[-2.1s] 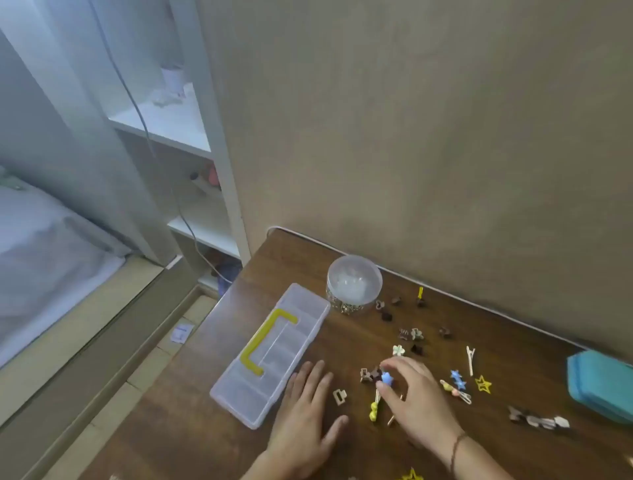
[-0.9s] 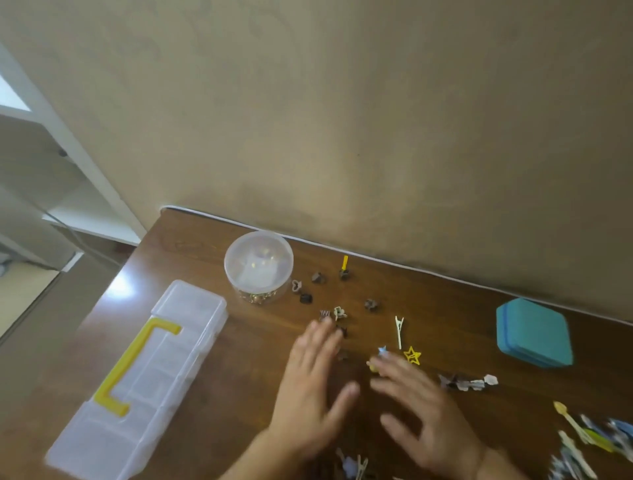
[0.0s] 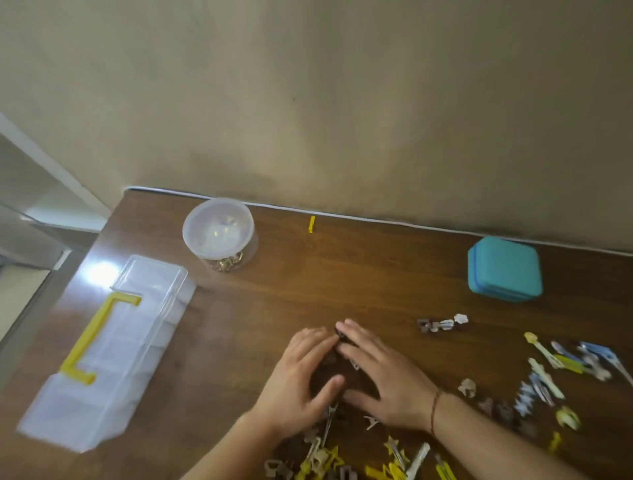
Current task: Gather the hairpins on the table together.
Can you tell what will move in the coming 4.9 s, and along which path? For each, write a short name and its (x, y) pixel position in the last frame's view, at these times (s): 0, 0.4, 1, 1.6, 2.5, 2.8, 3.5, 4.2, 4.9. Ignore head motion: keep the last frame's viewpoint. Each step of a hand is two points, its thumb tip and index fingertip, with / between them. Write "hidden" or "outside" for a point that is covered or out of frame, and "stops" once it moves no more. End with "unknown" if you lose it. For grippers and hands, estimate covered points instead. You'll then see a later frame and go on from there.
pile of assorted hair clips: (341, 426) (338, 425) (353, 430) outside (545, 399) (539, 398) outside outside (423, 460)
small yellow bar clip: (312, 224) (312, 224) (333, 297) (363, 401) hidden hidden (350, 416) stops
blue snap hair clip: (598, 351) (598, 351) (598, 351) (598, 351) (598, 351) (598, 351) (598, 351) (598, 351) (505, 416)
left hand: (343, 371)/(340, 334) (332, 364)/(334, 344) (362, 300)/(357, 272) (371, 460)/(373, 410) (584, 372)/(576, 323) (594, 386)/(571, 340) outside/(482, 463) (476, 475)/(478, 445) (567, 418)/(574, 379)
right hand: (339, 389)/(330, 337) (343, 452)/(329, 406) (436, 339)/(431, 303) outside/(362, 417) (621, 412)/(628, 376) (589, 376)/(589, 337) outside/(498, 466) outside/(436, 470) (600, 374)/(596, 345)

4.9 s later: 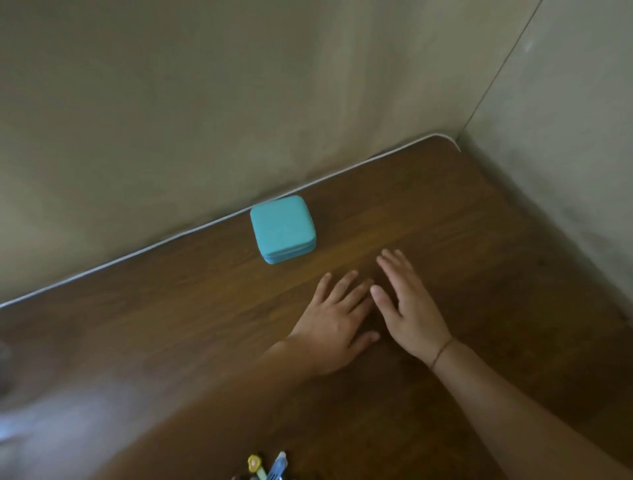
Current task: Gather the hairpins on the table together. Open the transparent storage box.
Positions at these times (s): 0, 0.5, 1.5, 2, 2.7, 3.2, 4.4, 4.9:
clear storage box with yellow handle: outside outside outside outside (170, 415) (190, 405) (160, 437) (133, 450)
pile of assorted hair clips: (265, 469) outside outside outside stops
blue snap hair clip: (325, 370) outside hidden hidden outside stops
left hand: (376, 332)/(377, 291) outside outside outside (208, 448)/(164, 359) (221, 445)/(183, 354) (202, 456)/(179, 354) (144, 402)/(160, 372)
right hand: (373, 284)/(375, 254) outside/(245, 435) outside outside (236, 400)/(259, 376) (253, 425)/(270, 382) outside/(167, 469) (177, 449)/(173, 464)

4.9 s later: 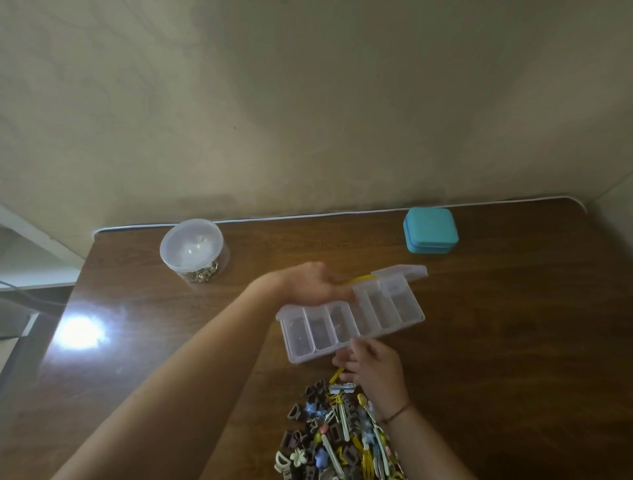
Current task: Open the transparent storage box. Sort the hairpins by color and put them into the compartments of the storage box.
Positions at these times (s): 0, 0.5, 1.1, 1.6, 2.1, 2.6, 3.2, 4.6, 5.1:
clear storage box with yellow handle: (352, 317) (323, 322) (316, 327) (324, 353) (323, 400) stops
small white hair clip: hidden (316, 414) (336, 390) (275, 369) (278, 406) (278, 406) (278, 406) hidden hidden
long cream hair clip: (332, 455) (332, 455) (332, 455) (332, 455) (332, 455) (332, 455) (333, 478) (300, 434) (271, 418)
left hand: (358, 294)/(350, 288) (291, 267)/(297, 255) (256, 317)/(255, 296) (268, 349)/(278, 336) (274, 370)/(286, 350) (272, 368)/(288, 352) (273, 357)/(286, 348) stops
right hand: (351, 340)/(343, 350) (319, 374)/(314, 381) (326, 394)/(328, 382) (266, 388)/(261, 369) (320, 459)/(319, 464) outside/(310, 467) outside (293, 442)/(293, 434) (273, 454)/(268, 437)

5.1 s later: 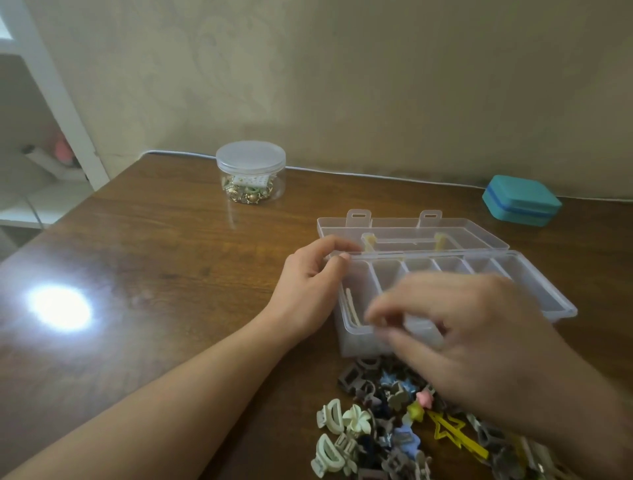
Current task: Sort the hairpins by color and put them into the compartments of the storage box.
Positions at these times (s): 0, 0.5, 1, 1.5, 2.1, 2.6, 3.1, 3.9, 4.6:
periwinkle ornament hair clip: (405, 438) (397, 432) (370, 289) (365, 320) (365, 320) hidden hidden hidden hidden
blue star hair clip: (398, 382) (398, 382) (398, 382) (397, 384) (404, 376) (363, 319) (363, 319) (363, 319) hidden
pink and yellow bead hair clip: (422, 402) (422, 402) (422, 402) (422, 402) (422, 402) (422, 402) (427, 415) (355, 303) (355, 303)
yellow star hair clip: (456, 433) (456, 433) (456, 433) (456, 433) (456, 433) (456, 433) (456, 433) (456, 433) (433, 409)
left hand: (341, 253)/(362, 252) (337, 252)/(361, 250) (343, 250)/(363, 249) (338, 251)/(362, 249) (343, 251)/(365, 250) (344, 251)/(363, 251) (340, 251)/(363, 250) (356, 264)/(367, 251) (350, 273)/(365, 250)
right hand: (371, 329)/(357, 317) (376, 438)/(365, 399) (376, 292)/(363, 273) (416, 401)/(403, 404) (389, 370)/(390, 355) (385, 295)/(375, 292) (407, 422)/(381, 389) (431, 321)/(416, 325) (437, 434)/(431, 401)

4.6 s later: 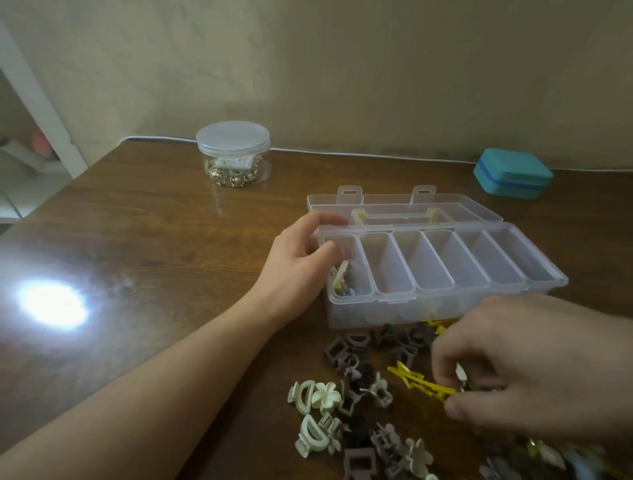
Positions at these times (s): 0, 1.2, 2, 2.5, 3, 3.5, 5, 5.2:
yellow star hair clip: (421, 382) (351, 275) stops
hair clip with two yellow beads: hidden (420, 476) (370, 287) (344, 272) stops
slim cream alligator clip: (451, 377) (451, 377) (451, 377) (451, 377) (423, 361) (401, 262) hidden hidden
left hand: (336, 252)/(351, 228) (346, 254)/(353, 228) (335, 243)/(353, 227) (343, 256)/(355, 226) (344, 254)/(354, 227) (344, 256)/(355, 228) (329, 249)/(346, 225) (322, 244)/(342, 224)
right hand: (424, 405)/(419, 374) outside/(388, 455) (396, 309)/(379, 293) (423, 286)/(408, 285) (409, 349)/(396, 343) (395, 252)/(397, 230) (433, 277)/(430, 280) (412, 312)/(394, 296)

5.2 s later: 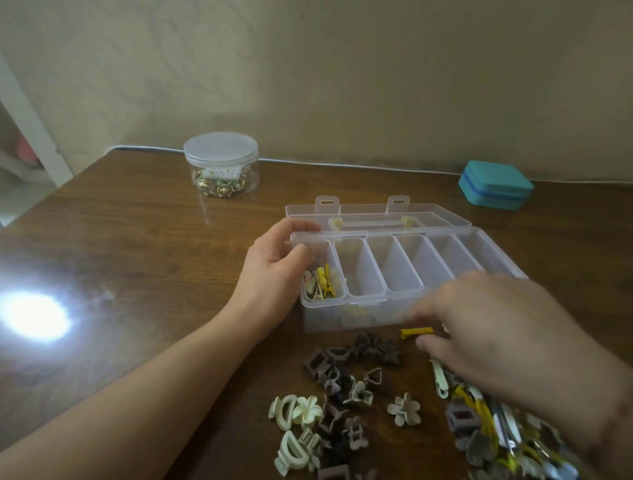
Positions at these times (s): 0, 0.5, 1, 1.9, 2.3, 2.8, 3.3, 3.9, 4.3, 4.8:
small yellow bar clip: (416, 332) (419, 345) (389, 262) (359, 290) stops
slim cream alligator clip: (439, 378) (439, 378) (439, 378) (397, 261) (358, 292) (358, 292) (358, 292) (358, 292) hidden hidden
cream hair clip with yellow tip: hidden hidden hidden hidden hidden (526, 422) (514, 408) (506, 398) (463, 311) (350, 289)
left hand: (306, 255)/(326, 235) (308, 256)/(326, 234) (326, 263)/(337, 238) (316, 260)/(332, 238) stops
right hand: (394, 323)/(377, 307) (407, 327)/(369, 309) (380, 270)/(386, 254) (397, 287)/(402, 266) (396, 244)/(392, 260) (512, 296)/(493, 264) (478, 383)/(481, 380) (484, 398)/(487, 382) (444, 294)/(439, 283) (407, 258)/(410, 263)

